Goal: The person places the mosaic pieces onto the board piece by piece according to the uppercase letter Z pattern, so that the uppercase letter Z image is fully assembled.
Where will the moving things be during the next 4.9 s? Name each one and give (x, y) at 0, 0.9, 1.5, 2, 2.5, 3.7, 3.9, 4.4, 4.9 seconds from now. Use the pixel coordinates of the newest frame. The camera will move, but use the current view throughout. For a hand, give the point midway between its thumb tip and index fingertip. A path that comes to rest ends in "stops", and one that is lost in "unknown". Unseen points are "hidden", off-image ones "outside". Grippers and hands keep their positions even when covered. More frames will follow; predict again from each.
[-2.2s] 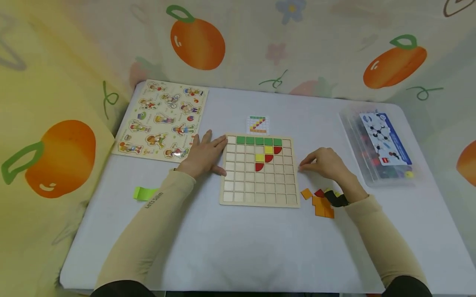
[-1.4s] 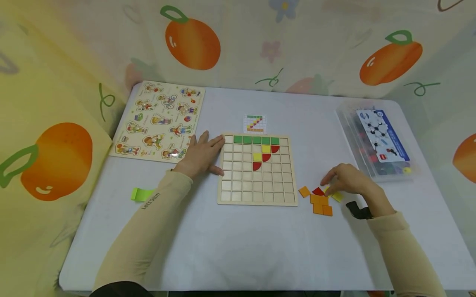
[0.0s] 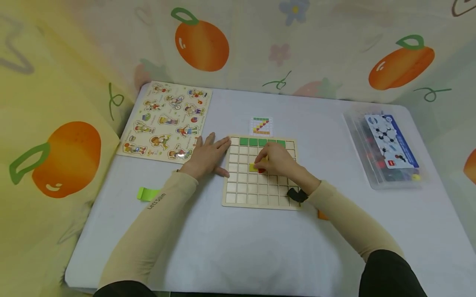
red quarter-circle tile: (322, 196) (322, 196) (322, 196) (318, 193) (319, 186) (252, 177) stops
right hand: (251, 165) (266, 164) (303, 182) (311, 192) (314, 188) (248, 176) (247, 177) (256, 174) (288, 178)

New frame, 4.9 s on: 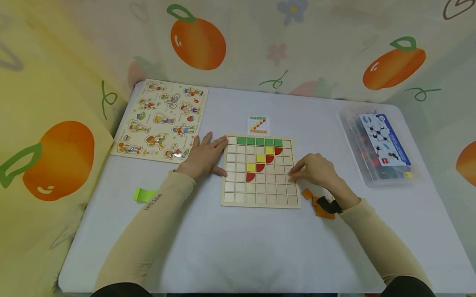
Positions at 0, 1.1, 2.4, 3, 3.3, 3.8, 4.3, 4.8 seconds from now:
yellow square tile: hidden (333, 193) (240, 177) stops
orange square tile: (307, 194) (307, 194) (307, 194) (307, 194) (307, 194) (307, 194) (306, 195) (281, 177)
right hand: (286, 177) (328, 195) (237, 175) (240, 171) (261, 171) (299, 183) (302, 193) (281, 176)

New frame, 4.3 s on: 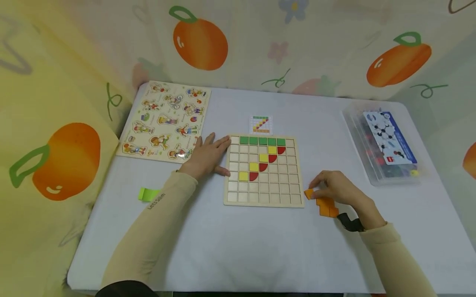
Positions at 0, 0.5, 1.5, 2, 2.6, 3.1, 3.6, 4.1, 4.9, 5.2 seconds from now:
orange square tile: (309, 194) (284, 177) (243, 186) stops
orange square tile: (321, 201) (321, 201) (321, 201) (321, 201) (321, 201) (320, 201) (308, 184) (263, 180) (253, 187) (254, 187)
right hand: (305, 192) (284, 175) (240, 185) (254, 180) (304, 186) (314, 202) (303, 184) (261, 179) (248, 186) (249, 185)

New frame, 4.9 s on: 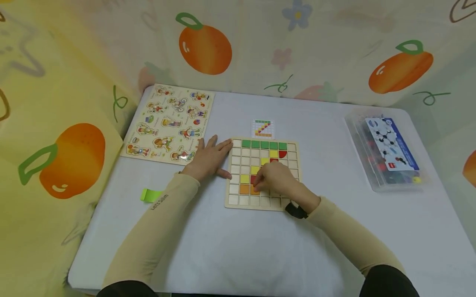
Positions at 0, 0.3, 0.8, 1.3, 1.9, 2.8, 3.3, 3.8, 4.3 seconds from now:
orange square tile: (331, 207) (331, 207) (331, 207) (330, 207) (326, 201) (265, 191) stops
right hand: (250, 189) (250, 188) (288, 186) (323, 206) (320, 200) (261, 189) (261, 185) (294, 184) (321, 199)

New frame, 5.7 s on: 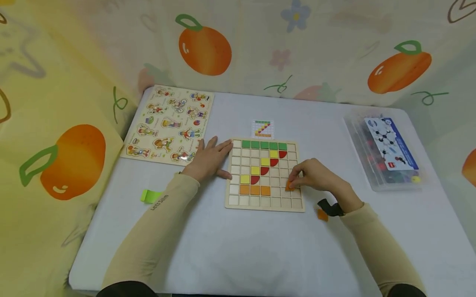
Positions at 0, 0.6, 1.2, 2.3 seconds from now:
orange square tile: (289, 186) (276, 191) stops
right hand: (285, 186) (270, 190) (281, 184) (315, 212)

